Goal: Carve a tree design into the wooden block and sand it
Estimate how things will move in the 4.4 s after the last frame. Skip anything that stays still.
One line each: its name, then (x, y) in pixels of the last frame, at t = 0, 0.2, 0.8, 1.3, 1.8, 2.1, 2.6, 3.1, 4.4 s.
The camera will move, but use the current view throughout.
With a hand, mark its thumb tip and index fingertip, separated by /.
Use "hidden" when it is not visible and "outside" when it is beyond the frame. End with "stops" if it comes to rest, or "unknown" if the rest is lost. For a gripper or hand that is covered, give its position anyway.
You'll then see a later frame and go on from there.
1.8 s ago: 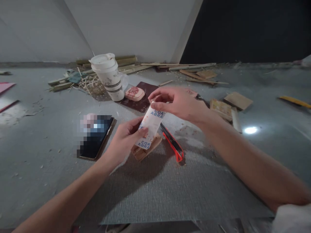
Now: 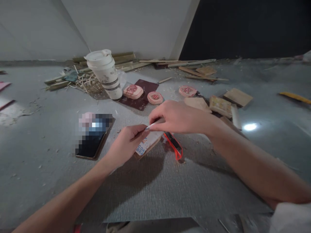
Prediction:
white sandpaper piece: (150, 138) (149, 140) (150, 138) (150, 136) (153, 128) (154, 125) (161, 134) (123, 187) (160, 162)
red utility knife: (174, 145) (174, 145) (174, 145) (174, 145) (174, 145) (174, 145) (174, 145) (174, 145) (185, 116)
left hand: (151, 131)/(145, 141) (150, 131)/(145, 141) (148, 127)/(148, 134) (144, 126)/(146, 130) (142, 123)/(142, 130) (140, 121)/(140, 128) (146, 130)/(147, 134) (120, 186)/(121, 184) (143, 169)/(149, 165)
right hand: (150, 127)/(155, 131) (151, 125)/(157, 131) (150, 122)/(157, 129) (150, 121)/(157, 126) (154, 114)/(160, 117) (155, 111)/(161, 114) (174, 119)/(182, 124) (183, 150)/(184, 147) (177, 120)/(176, 119)

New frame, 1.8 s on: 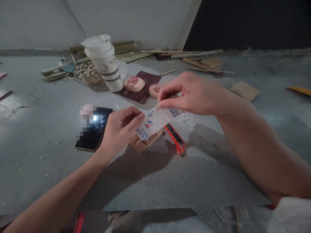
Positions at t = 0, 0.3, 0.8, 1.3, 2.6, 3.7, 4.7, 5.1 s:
white sandpaper piece: (155, 121) (157, 118) (164, 127) (124, 179) (161, 155) (159, 157) (159, 158) (163, 158)
red utility knife: (174, 138) (174, 138) (174, 138) (174, 138) (188, 105) (158, 151) (159, 153) (168, 152)
left hand: (143, 116)/(144, 123) (141, 114)/(141, 121) (148, 123)/(149, 127) (122, 177)/(123, 176) (144, 162)/(150, 158) (146, 182)/(154, 158) (147, 191)/(154, 157) (145, 190)/(153, 158)
right hand: (156, 106)/(163, 109) (157, 103)/(164, 107) (178, 111)/(186, 117) (185, 144)/(186, 141) (180, 114)/(179, 113) (163, 152)/(164, 155) (170, 151)/(164, 152) (183, 154)/(173, 153)

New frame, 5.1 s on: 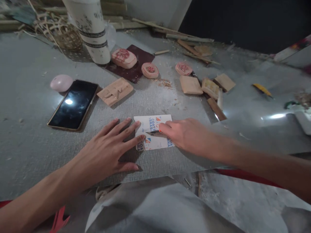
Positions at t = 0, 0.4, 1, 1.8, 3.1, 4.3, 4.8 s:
white sandpaper piece: (154, 138) (155, 137) (155, 137) (156, 138) (157, 148) (153, 149) (152, 150)
red utility knife: (160, 131) (171, 130) (186, 129) (192, 127) (198, 109) (200, 113) (197, 112)
left hand: (137, 167)/(144, 138) (136, 165)/(144, 137) (137, 163)/(144, 137) (137, 157)/(144, 138) (148, 153)/(150, 135) (147, 169)/(150, 155) (145, 171)/(154, 166)
right hand: (172, 134)/(163, 134) (177, 133)/(171, 133) (198, 131)/(192, 135) (195, 128)/(194, 130) (197, 112)/(192, 109) (200, 114)/(194, 114) (195, 113)/(192, 111)

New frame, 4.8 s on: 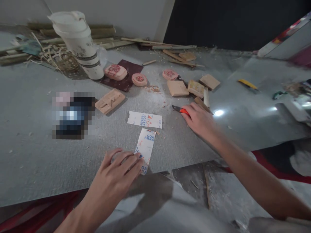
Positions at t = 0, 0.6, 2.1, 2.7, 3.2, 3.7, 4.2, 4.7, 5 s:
white sandpaper piece: (144, 148) (142, 141) (143, 114) (146, 114) (144, 124) (142, 124) (144, 117) (155, 108) (155, 104)
white printed sandpaper strip: (145, 120) (148, 103) (161, 93) stops
red utility knife: (184, 111) (192, 112) stops
carved wooden block: (110, 102) (110, 102) (110, 102) (110, 102) (110, 102) (110, 102) (110, 102) (116, 99) (134, 119)
left hand: (139, 168)/(146, 163) (134, 156)/(135, 164) (142, 112)/(140, 113) (142, 113)/(144, 113) (145, 113)/(145, 118) (141, 111)/(139, 119) (139, 104)/(138, 114) (125, 104)/(124, 96) (131, 126)/(138, 110)
right hand: (183, 113)/(181, 110) (154, 117)/(145, 116) (144, 109)/(148, 117) (146, 107)/(149, 118) (145, 114)/(155, 123) (144, 114)/(149, 123) (143, 115)/(145, 115) (156, 98)/(152, 106) (149, 109)/(152, 108)

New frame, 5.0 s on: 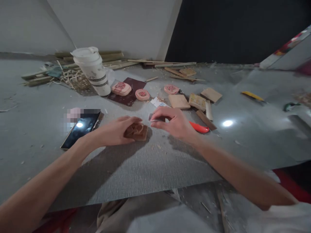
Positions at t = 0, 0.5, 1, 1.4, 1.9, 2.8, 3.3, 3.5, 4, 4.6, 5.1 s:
white sandpaper piece: (155, 120) (148, 135) (149, 139) (147, 144) (148, 139) (148, 138) (149, 136) (149, 135) (147, 139) (150, 134) (145, 146)
carved wooden block: (137, 132) (140, 142) (141, 141) (140, 141) (142, 141) (141, 140) (142, 141) (142, 141) (141, 141) (141, 140) (140, 138)
left hand: (133, 140)/(140, 124) (140, 152)/(143, 137) (143, 148)/(145, 135) (143, 149)/(145, 136) (140, 147)/(148, 135) (140, 145)/(146, 134) stops
right hand: (149, 125)/(152, 124) (149, 138)/(148, 140) (153, 144)/(152, 150) (150, 145)/(154, 151) (149, 143)/(152, 149) (150, 143)/(151, 148) (149, 142)/(150, 147) (150, 143)/(153, 148) stops

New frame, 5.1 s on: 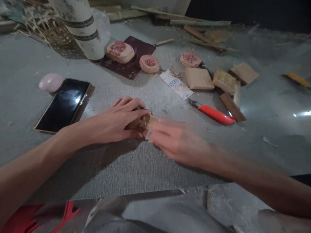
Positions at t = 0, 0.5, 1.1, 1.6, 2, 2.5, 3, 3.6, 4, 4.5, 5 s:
white sandpaper piece: (149, 135) (157, 117) (156, 118) (155, 129) (184, 97) (187, 98) (183, 103) (181, 104) (174, 99) (175, 103) (163, 115)
carved wooden block: (143, 124) (145, 125) (145, 124) (145, 116) (142, 119) (143, 120) (141, 120) (147, 121) (146, 121) (144, 121) (149, 129)
left hand: (143, 132)/(149, 117) (143, 131)/(149, 117) (142, 129)/(148, 115) (141, 122)/(146, 108) (141, 128)/(151, 106) (139, 126)/(149, 127) (139, 127)/(149, 110) (143, 129)/(153, 109) (143, 128)/(151, 108) (148, 137)/(148, 106) (153, 145)/(156, 105)
right hand: (157, 132)/(158, 140) (156, 129)/(158, 136) (155, 128)/(157, 134) (158, 131)/(157, 135) (184, 89)/(179, 98) (190, 82)/(182, 97) (187, 85)/(176, 102) (175, 98)/(178, 102) (170, 106)/(172, 99) (170, 110)/(169, 107) (164, 120)/(158, 116)

